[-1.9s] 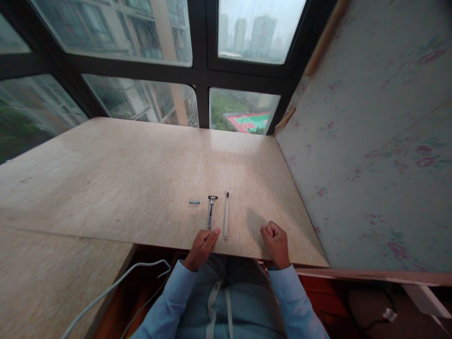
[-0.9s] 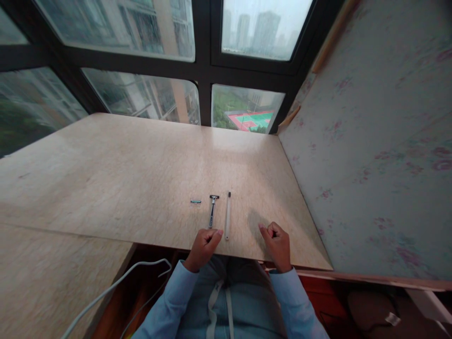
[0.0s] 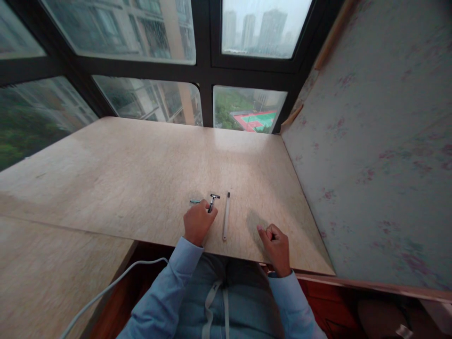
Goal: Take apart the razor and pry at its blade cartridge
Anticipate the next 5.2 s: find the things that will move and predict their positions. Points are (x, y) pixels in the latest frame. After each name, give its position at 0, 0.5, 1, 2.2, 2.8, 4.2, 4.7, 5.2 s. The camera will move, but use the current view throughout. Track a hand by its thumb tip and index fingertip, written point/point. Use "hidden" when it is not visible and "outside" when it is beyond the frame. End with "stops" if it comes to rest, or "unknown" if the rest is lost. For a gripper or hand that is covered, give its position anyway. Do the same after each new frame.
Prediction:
black and silver razor handle: (210, 209) (220, 216) (219, 214) (215, 207) (215, 208) (218, 207) (215, 207) (216, 211)
black and green blade cartridge: (215, 196) (215, 200) (230, 202) (231, 207) stops
left hand: (212, 207)/(208, 211) (218, 209)/(222, 213) (227, 210)/(227, 206) (225, 212)/(231, 224) (225, 213)/(229, 226) (226, 210)/(227, 225) (225, 210)/(226, 224) (225, 210)/(230, 223)
right hand: (260, 226)/(271, 242) (260, 227)/(270, 242) (259, 225)/(270, 241) (233, 219)/(230, 207) stops

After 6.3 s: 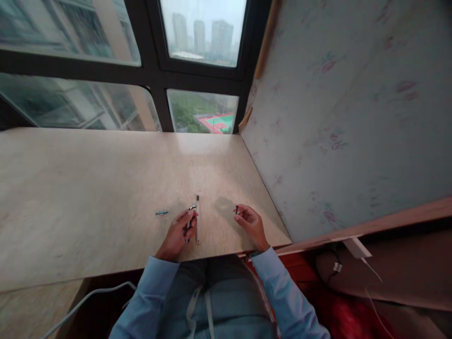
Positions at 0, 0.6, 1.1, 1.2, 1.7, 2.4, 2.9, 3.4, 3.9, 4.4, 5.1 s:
black and silver razor handle: (190, 220) (189, 222) (194, 224) (194, 224) (185, 218) (186, 211) (185, 213) (183, 213) (184, 220) stops
black and green blade cartridge: (236, 210) (246, 213) (222, 220) (219, 221) (220, 229) (216, 227) (211, 229) (208, 230) (204, 231) (201, 236) (205, 233)
left hand: (195, 212)/(197, 217) (190, 210)/(198, 213) (192, 212)/(202, 213) (192, 212)/(202, 214) (193, 213)/(196, 219) (191, 211)/(186, 212) (187, 211)/(187, 211) (183, 211)/(182, 214) (199, 236)/(207, 227) (196, 244)/(204, 231) (208, 239)/(208, 233)
right hand: (235, 216)/(236, 208) (244, 219)/(245, 208) (220, 227)/(222, 215) (217, 229)/(218, 217) (217, 237)/(217, 223) (213, 236)/(215, 223) (209, 238)/(210, 223) (205, 239)/(207, 224) (201, 240)/(203, 225) (198, 246)/(200, 231) (206, 245)/(203, 229)

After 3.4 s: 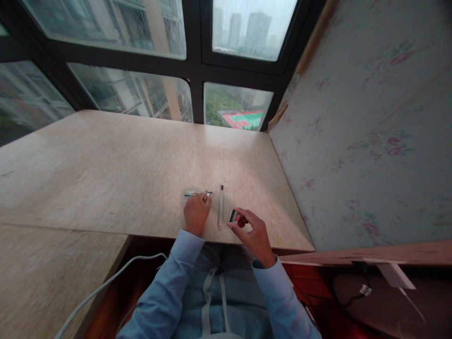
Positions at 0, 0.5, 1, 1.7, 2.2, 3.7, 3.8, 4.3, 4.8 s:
black and green blade cartridge: (233, 216) (230, 216) (228, 219) (230, 218) (227, 222) (227, 203) (226, 204) (219, 206) (210, 208)
left hand: (208, 196)/(206, 199) (225, 219)/(232, 213) (222, 225)/(229, 216) (233, 223)/(232, 220) (224, 217)/(230, 226) (221, 205)/(231, 199) (220, 206)/(232, 199) (212, 205)/(227, 204) (203, 208)/(217, 206)
right hand: (230, 223)/(232, 211) (227, 223)/(229, 211) (224, 228)/(227, 215) (231, 229)/(229, 214) (229, 233)/(223, 215) (230, 200)/(230, 208) (230, 200)/(231, 209) (229, 204)/(230, 210) (223, 203)/(224, 204)

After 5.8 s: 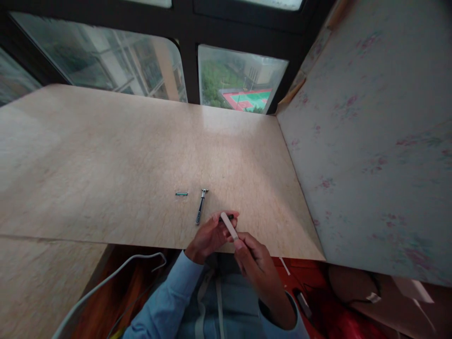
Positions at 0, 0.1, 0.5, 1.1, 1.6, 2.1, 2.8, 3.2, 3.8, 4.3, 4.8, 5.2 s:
white toothbrush with dark bristles: (237, 239) (237, 239) (247, 235) (242, 237) (244, 237) (245, 236) (246, 238) (243, 239) (245, 237) (249, 238) stops
left hand: (218, 214)/(235, 216) (221, 213)/(237, 214) (226, 217)/(239, 213) (229, 215)/(239, 212) (230, 216)/(241, 212) (229, 215)/(241, 211) (227, 216)/(241, 212) stops
right hand: (235, 243)/(224, 240) (235, 241)/(225, 240) (245, 236)/(234, 238) (240, 238)/(231, 244) (243, 237)/(233, 242) (244, 237)/(234, 240) (245, 238)/(235, 240) (241, 239)/(232, 244) (242, 239)/(232, 241) (246, 239)/(236, 241) (251, 238)/(240, 240) (251, 238)/(240, 241)

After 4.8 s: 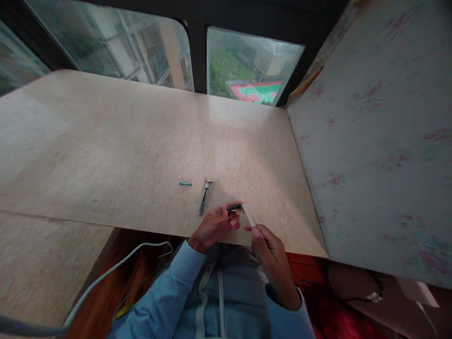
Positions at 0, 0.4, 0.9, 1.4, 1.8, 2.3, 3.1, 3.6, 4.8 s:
black and green blade cartridge: (234, 208) (234, 207) (235, 208) (232, 212) (231, 215) (234, 217) (234, 212) (237, 211) (240, 214)
white toothbrush with dark bristles: (255, 229) (254, 230) (246, 234) (248, 235) (248, 238) (250, 242) (250, 237) (244, 235) (256, 223)
left hand: (229, 210)/(241, 204) (229, 209)/(242, 205) (230, 209)/(243, 206) (226, 213)/(241, 209) (227, 218)/(242, 213) (228, 222)/(242, 216) (228, 214)/(243, 211) (230, 213)/(242, 209) (236, 211)/(246, 213)
right hand: (253, 230)/(242, 232) (253, 230)/(242, 232) (246, 233)/(234, 238) (247, 236)/(235, 239) (247, 239)/(234, 245) (250, 244)/(240, 252) (250, 238)/(239, 245) (243, 236)/(232, 241) (239, 218)/(238, 212)

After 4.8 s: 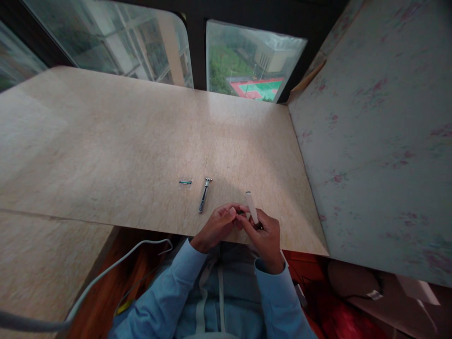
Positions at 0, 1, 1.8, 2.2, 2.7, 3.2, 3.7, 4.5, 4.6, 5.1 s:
white toothbrush with dark bristles: (256, 221) (258, 220) (262, 215) (260, 215) (258, 215) (248, 229) (245, 237) (248, 239) (250, 236) (250, 235)
left hand: (236, 209)/(247, 212) (236, 210)/(239, 208) (234, 210)/(237, 205) (232, 209)/(243, 207) (233, 216)/(249, 210) (229, 214)/(243, 214) (229, 217)/(243, 215) stops
right hand: (239, 216)/(238, 210) (240, 216)/(241, 210) (252, 208)/(249, 214) (249, 210)/(248, 216) (249, 209)/(249, 221) (248, 228)/(234, 237) (246, 236)/(234, 248) (249, 238)/(236, 250) (250, 236)/(238, 247) (249, 236)/(238, 246)

